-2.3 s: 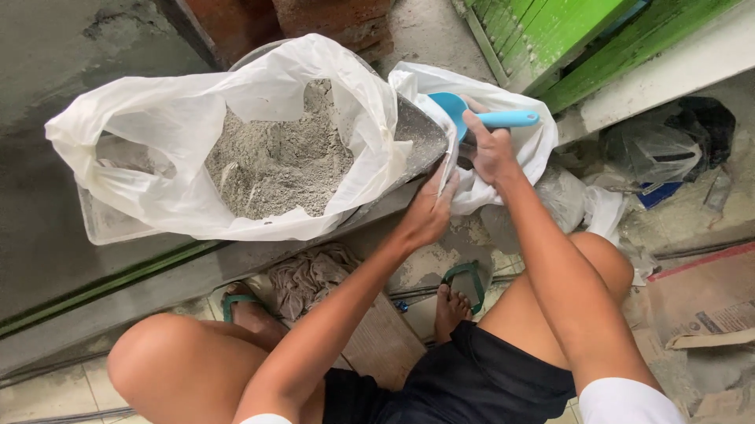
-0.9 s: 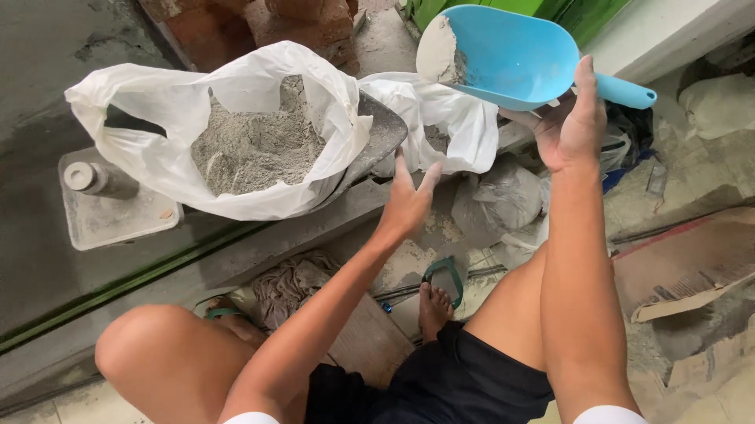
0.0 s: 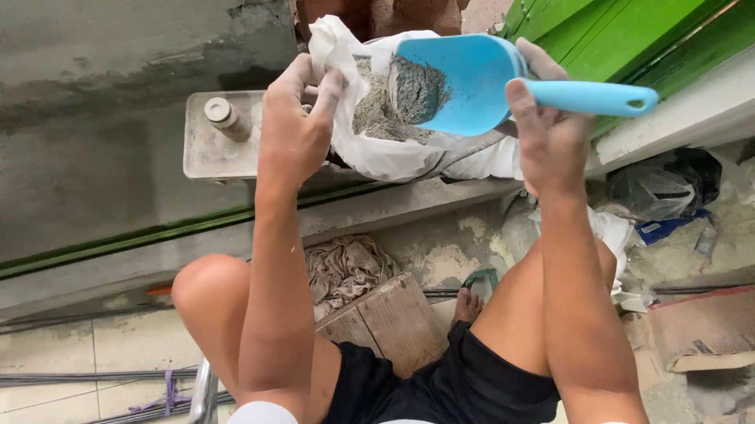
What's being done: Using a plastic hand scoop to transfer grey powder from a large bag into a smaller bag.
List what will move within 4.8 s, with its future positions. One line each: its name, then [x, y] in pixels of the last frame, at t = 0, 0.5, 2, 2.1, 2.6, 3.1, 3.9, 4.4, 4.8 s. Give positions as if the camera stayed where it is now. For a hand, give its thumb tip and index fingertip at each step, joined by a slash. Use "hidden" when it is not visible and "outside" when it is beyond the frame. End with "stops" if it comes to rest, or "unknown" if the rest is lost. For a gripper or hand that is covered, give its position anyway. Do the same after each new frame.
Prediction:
blue plastic hand scoop: [495, 87] [495, 89] [557, 138] [555, 139] [526, 142] [511, 146] [514, 146] [513, 134] [588, 119]
smaller white plastic bag: [486, 159] [486, 159] [481, 146] [484, 147] [523, 143] [520, 149] [510, 149] [515, 163] [522, 152]
large white plastic bag of grey powder: [383, 112] [386, 109] [377, 98] stops
left hand: [339, 70]/[325, 100] [312, 42]/[301, 33] [543, 153]/[540, 140] [539, 151]/[539, 143] [540, 147]/[548, 153] [514, 168]/[521, 176] [527, 175]/[524, 175] [503, 163]/[503, 165] [516, 162]/[503, 161]
right hand: [515, 84]/[521, 49] [510, 119]/[525, 67] [543, 142]/[543, 123] [542, 143]/[543, 123] [517, 145]/[526, 129] [501, 157]/[501, 138] [502, 140]/[502, 142] [539, 138]/[534, 143] [638, 120]/[622, 118]

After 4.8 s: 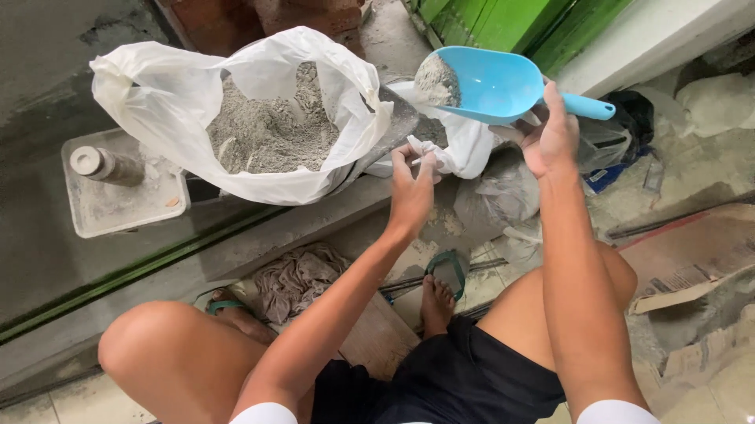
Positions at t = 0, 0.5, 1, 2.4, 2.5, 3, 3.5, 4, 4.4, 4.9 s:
blue plastic hand scoop: [505, 90] [489, 36] [392, 63] [435, 54] [487, 50] [504, 136] [440, 135] [438, 123] [428, 134] [437, 119]
smaller white plastic bag: [446, 135] [432, 148] [432, 148] [432, 148] [432, 148] [432, 148] [437, 147] [435, 150] [437, 140] [436, 154]
large white plastic bag of grey powder: [257, 118] [257, 118] [271, 124] [282, 123] [279, 120] [250, 118] stops
left hand: [434, 155]/[423, 152] [411, 184]/[417, 134] [168, 114]/[186, 113] [129, 98]/[174, 106] [98, 95]/[164, 108] [441, 201]/[420, 215] [427, 154]/[413, 166] [427, 158]/[419, 166] [439, 170]/[431, 166] [416, 166]/[419, 161]
right hand: [552, 83]/[539, 81] [562, 46]/[533, 27] [447, 61]/[432, 25] [503, 80]/[509, 31] [556, 78]/[560, 36] [524, 134]/[526, 114] [430, 140]/[435, 118] [430, 127]/[432, 108] [412, 144]/[416, 124] [432, 122]/[442, 105]

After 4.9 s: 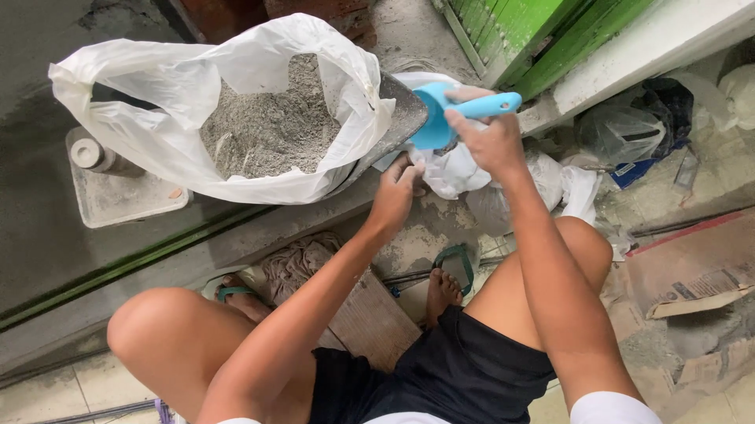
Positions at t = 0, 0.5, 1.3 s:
blue plastic hand scoop: [448, 113] [461, 106] [429, 118]
smaller white plastic bag: [446, 151] [449, 138] [446, 128]
left hand: [424, 163]/[428, 157] [414, 199]/[423, 184] [413, 194]/[424, 194]
right hand: [443, 116]/[454, 97] [454, 120]/[454, 101] [415, 131]/[420, 95]

